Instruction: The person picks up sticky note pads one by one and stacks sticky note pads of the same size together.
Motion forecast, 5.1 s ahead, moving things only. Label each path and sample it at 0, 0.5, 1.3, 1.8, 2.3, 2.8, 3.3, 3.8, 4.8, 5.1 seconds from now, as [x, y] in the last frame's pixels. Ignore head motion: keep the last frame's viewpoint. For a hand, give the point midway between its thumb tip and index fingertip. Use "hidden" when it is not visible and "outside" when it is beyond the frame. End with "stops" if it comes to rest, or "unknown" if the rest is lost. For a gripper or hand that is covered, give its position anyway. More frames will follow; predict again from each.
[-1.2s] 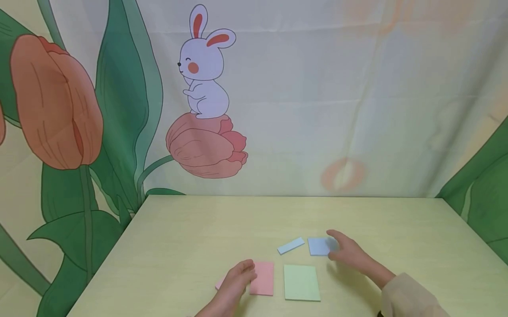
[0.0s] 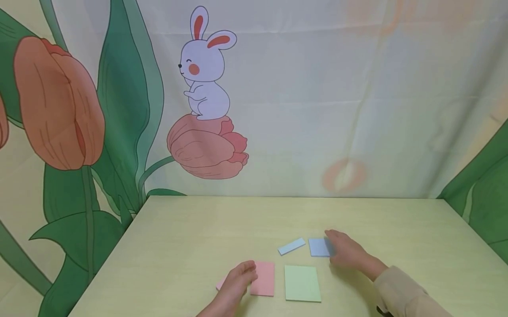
medium blue sticky note pad: [323, 247] [323, 247] [326, 247] [327, 247] [328, 246] [328, 246] [323, 247] [315, 248] [299, 258] [293, 260]
right hand: [317, 235] [316, 239] [320, 241] [321, 242] [321, 242] [322, 241] [316, 240] [309, 241] [294, 249] [289, 251]

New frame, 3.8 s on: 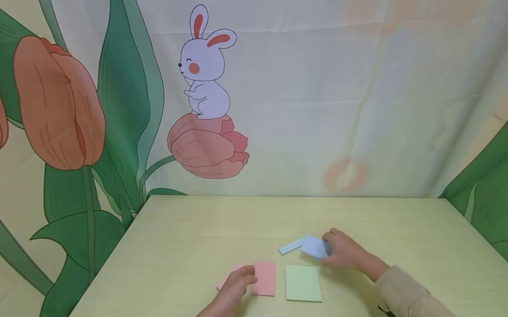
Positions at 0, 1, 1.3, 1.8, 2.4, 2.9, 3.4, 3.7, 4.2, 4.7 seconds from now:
medium blue sticky note pad: [316, 247] [300, 257] [294, 260] [286, 267] [278, 272] [274, 275] [271, 278] [270, 279] stops
right hand: [310, 240] [295, 248] [290, 251] [283, 256] [277, 260] [274, 264] [271, 264] [270, 265] [267, 265] [265, 264]

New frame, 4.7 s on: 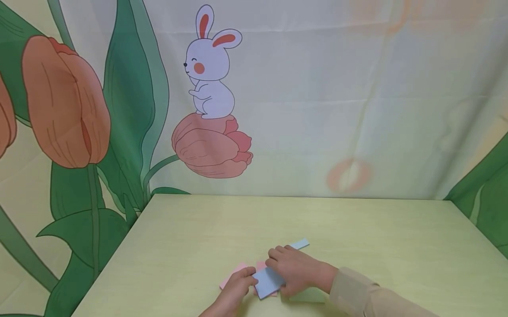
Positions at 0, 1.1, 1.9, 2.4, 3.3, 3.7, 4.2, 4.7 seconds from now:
right hand: [268, 264] [266, 263] [263, 260] [271, 243] [268, 266] [266, 267] [266, 264] [268, 263]

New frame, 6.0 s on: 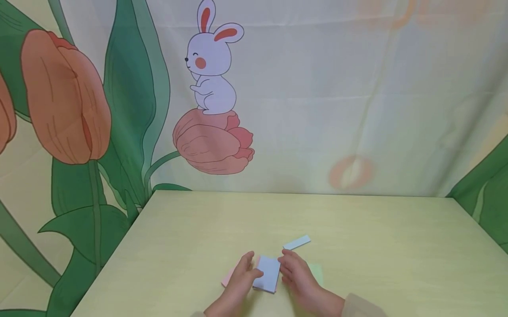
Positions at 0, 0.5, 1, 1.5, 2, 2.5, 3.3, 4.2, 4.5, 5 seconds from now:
left hand: [251, 249] [253, 247] [254, 247] [256, 248] [257, 249] [257, 250] [257, 253] [260, 261] [258, 266] [254, 275]
right hand: [272, 244] [272, 241] [272, 239] [271, 239] [271, 240] [271, 241] [271, 245] [273, 244] [275, 247] [267, 280]

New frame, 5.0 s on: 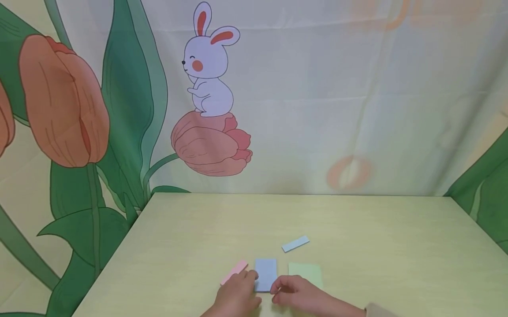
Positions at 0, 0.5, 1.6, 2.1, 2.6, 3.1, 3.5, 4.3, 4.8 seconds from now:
left hand: [252, 275] [250, 278] [250, 271] [250, 273] [248, 276] [247, 285] [246, 287] [235, 270] [227, 275]
right hand: [265, 280] [259, 298] [256, 291] [258, 292] [259, 296] [258, 301] [256, 303] [253, 297] [248, 270]

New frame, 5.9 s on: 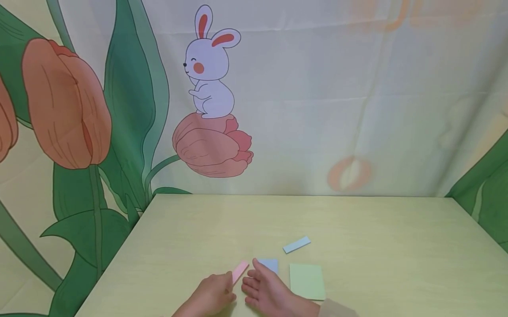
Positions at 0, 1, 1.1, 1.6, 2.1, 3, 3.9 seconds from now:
left hand: [231, 280] [238, 281] [238, 281] [238, 280] [238, 273] [246, 259] [248, 259]
right hand: [246, 256] [246, 252] [246, 252] [247, 252] [253, 246] [269, 234] [287, 236]

